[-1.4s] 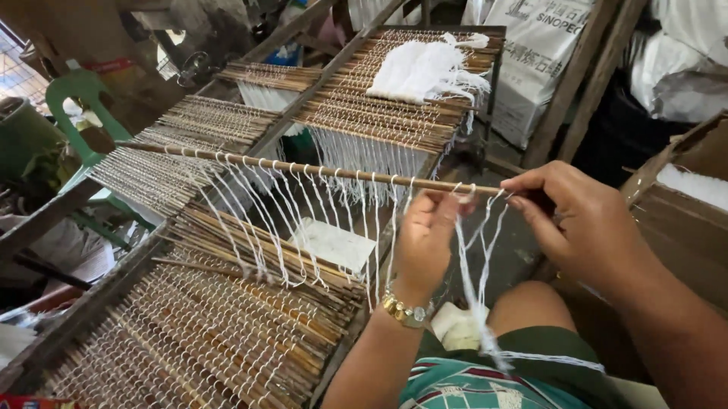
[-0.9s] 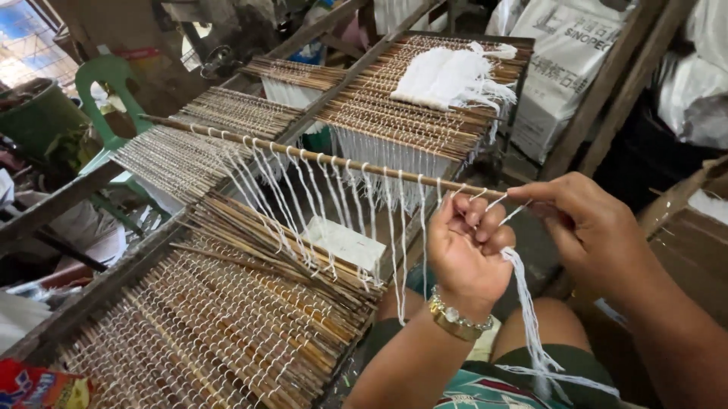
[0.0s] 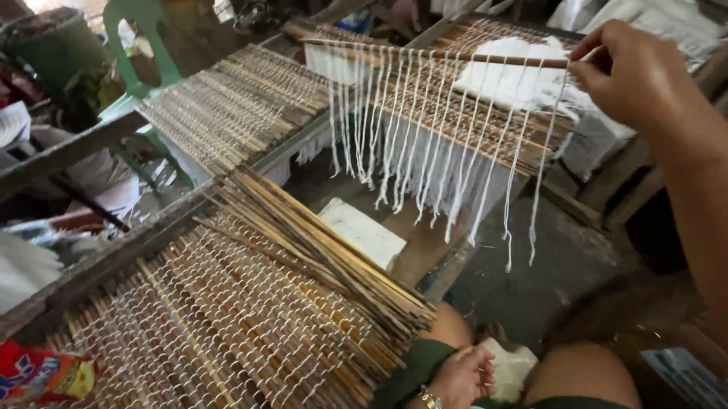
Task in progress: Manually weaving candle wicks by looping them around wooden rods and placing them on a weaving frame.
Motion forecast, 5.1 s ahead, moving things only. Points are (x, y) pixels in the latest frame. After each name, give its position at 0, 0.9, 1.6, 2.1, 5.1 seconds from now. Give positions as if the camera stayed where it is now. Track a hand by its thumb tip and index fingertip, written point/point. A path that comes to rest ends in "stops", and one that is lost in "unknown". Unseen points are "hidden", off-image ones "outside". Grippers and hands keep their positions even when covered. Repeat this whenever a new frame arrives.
wooden rod with hanging white wicks: (444, 55) (438, 135) stops
left hand: (485, 345)/(491, 358) (488, 348)/(502, 360) (489, 353)/(501, 362) (489, 357)/(501, 367) (509, 373)/(504, 372)
right hand: (573, 65)/(579, 58) (514, 180)/(512, 174) (518, 180)/(514, 174) (525, 172)/(524, 169) outside

